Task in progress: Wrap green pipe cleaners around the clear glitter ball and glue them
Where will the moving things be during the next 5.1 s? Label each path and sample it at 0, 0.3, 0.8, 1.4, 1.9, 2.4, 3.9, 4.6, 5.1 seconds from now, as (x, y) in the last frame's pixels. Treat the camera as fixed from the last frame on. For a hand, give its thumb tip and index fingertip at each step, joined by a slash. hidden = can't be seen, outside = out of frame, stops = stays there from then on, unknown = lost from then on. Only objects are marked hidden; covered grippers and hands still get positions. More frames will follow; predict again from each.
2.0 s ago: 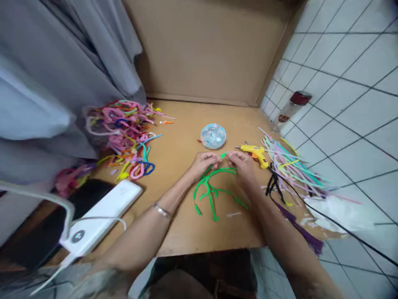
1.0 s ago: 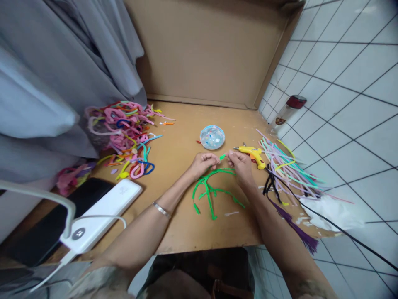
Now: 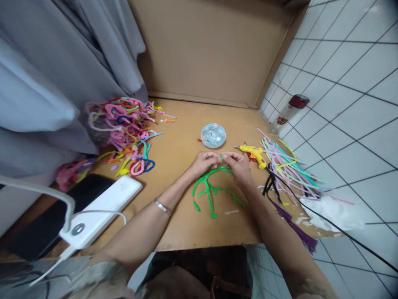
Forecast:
right hand: (222, 155)/(221, 157) (230, 148)/(223, 155) (224, 153)/(226, 157) (221, 155)/(222, 158) (224, 152)/(225, 159) (221, 154)/(222, 161) (231, 149)/(234, 160) (232, 147)/(233, 158) (230, 148)/(229, 159)

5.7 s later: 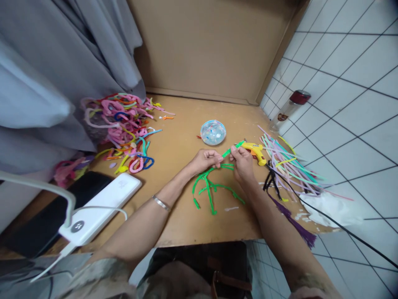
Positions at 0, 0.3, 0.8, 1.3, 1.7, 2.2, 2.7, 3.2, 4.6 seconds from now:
short twisted green pipe cleaner: (228, 153) (227, 152) (227, 152) (221, 163) (216, 163) (212, 157) (209, 157) (209, 158) (220, 129)
left hand: (226, 159)/(220, 162) (224, 158)/(221, 161) (224, 158)/(218, 160) (216, 146)/(218, 152) (218, 148)/(214, 153) (206, 137)/(204, 146) (198, 134)/(196, 143) (197, 136)/(196, 142) (215, 135)/(215, 131)
right hand: (231, 145)/(234, 157) (232, 145)/(234, 156) (233, 144)/(235, 154) (219, 154)/(221, 162) (212, 160)/(220, 168) (211, 160)/(213, 166) (209, 161)/(216, 170) (209, 162)/(215, 171) (229, 122)/(232, 120)

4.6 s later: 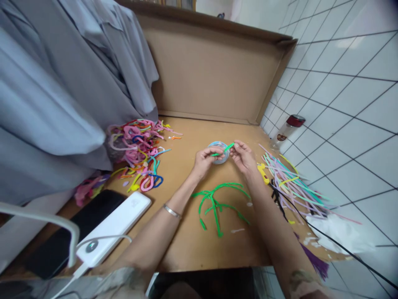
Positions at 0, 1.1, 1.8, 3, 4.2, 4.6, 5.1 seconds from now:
short twisted green pipe cleaner: (225, 151) (227, 139) (228, 142) (230, 145) (226, 142) (227, 144) (226, 147)
left hand: (221, 157)/(221, 153) (227, 140)/(226, 147) (228, 143)/(226, 149) (231, 149)/(227, 153) (228, 145)/(223, 150) (230, 146)/(222, 153) (229, 148)/(225, 155)
right hand: (233, 144)/(235, 142) (228, 137)/(231, 135) (232, 137)/(231, 142) (239, 132)/(239, 141) (234, 135)/(230, 143) (226, 141)/(228, 148) (228, 143)/(229, 151)

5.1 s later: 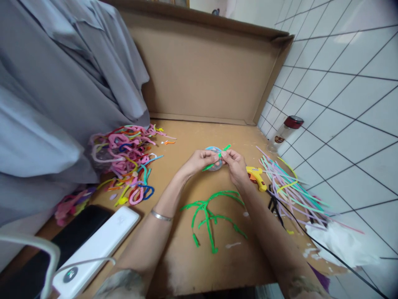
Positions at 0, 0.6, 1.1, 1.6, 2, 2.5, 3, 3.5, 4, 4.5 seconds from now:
short twisted green pipe cleaner: (219, 156) (217, 155) (224, 164) (214, 154) (214, 154) (213, 152) (217, 156) (212, 151) (212, 152) (212, 156)
left hand: (221, 158)/(218, 164) (216, 158)/(217, 156) (216, 151)/(216, 155) (206, 142)/(203, 148) (203, 138)/(200, 145) (216, 147)/(211, 155) (216, 160)/(217, 161) (202, 152)/(205, 153) (205, 152)/(204, 155) (204, 153)/(204, 157)
right hand: (220, 152)/(223, 159) (226, 147)/(224, 150) (219, 152)/(218, 161) (215, 159)/(218, 161) (217, 161)/(216, 162) (214, 160)/(216, 162) (225, 150)/(225, 151) (226, 151)/(227, 153) (224, 154)/(225, 156) (226, 155)/(226, 159)

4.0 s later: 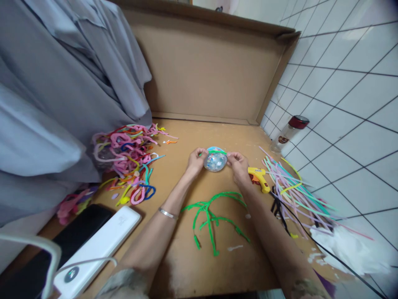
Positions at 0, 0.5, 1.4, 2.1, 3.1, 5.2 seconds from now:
short twisted green pipe cleaner: (214, 152) (214, 156) (212, 159) (212, 159) (212, 160) (212, 156)

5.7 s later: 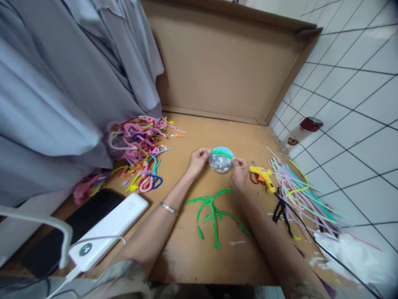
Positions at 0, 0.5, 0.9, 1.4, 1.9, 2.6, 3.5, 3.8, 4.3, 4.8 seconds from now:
left hand: (213, 148)/(210, 156) (211, 155)/(211, 155) (210, 156)/(208, 156) (211, 157)/(207, 158) (210, 157)/(206, 159) (208, 155)/(207, 157) (208, 157)/(208, 159) (213, 155)/(211, 154) (219, 159)/(215, 150) (218, 158)/(216, 150)

